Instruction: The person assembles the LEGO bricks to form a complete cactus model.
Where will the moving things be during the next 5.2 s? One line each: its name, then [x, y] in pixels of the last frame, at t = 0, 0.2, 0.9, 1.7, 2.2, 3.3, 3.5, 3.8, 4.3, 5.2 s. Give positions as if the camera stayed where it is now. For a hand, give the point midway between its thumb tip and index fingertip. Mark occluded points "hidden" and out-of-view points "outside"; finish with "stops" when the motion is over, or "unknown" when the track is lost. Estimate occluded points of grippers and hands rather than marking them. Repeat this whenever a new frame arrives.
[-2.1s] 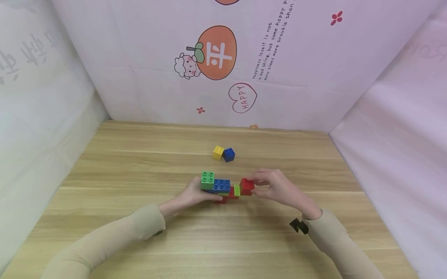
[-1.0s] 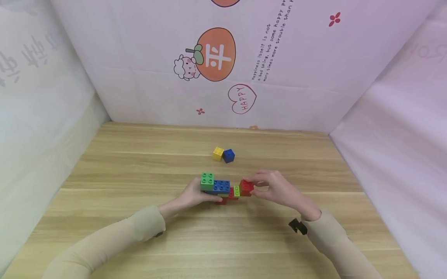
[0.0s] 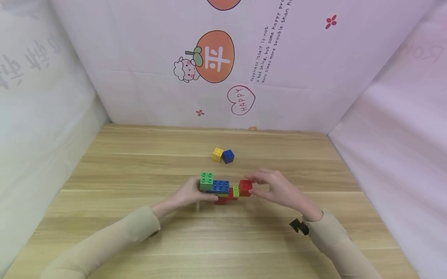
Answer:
dark blue square brick: [228, 157] [228, 157] [228, 157] [228, 157] [228, 157] [230, 159] [231, 160] [232, 161] [233, 161] [230, 168]
right hand: [251, 185] [252, 183] [248, 167] [242, 156] [238, 154] [237, 158] [237, 159] [239, 159] [240, 161] [237, 169]

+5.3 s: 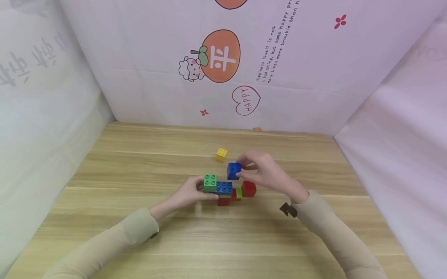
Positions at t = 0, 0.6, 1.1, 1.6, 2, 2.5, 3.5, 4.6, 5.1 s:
dark blue square brick: [234, 171] [230, 179] [229, 181] stops
right hand: [241, 171] [237, 179] [236, 181] stops

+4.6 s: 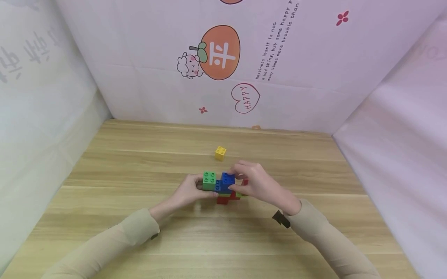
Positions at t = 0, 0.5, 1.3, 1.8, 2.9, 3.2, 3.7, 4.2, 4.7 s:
right hand: [233, 183] [233, 183] [233, 183] [236, 165] [232, 150] [230, 151] [225, 153] [225, 154] [229, 153]

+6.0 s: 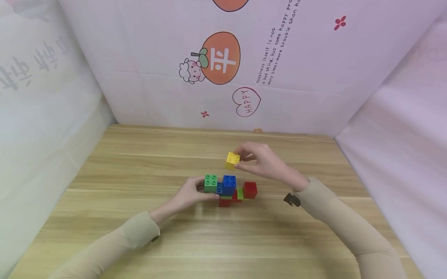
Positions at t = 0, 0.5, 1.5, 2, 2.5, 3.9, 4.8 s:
yellow square brick: [233, 160] [235, 164] [233, 175] stops
right hand: [239, 161] [241, 166] [239, 175] [238, 176] [238, 178] [237, 178] [249, 180]

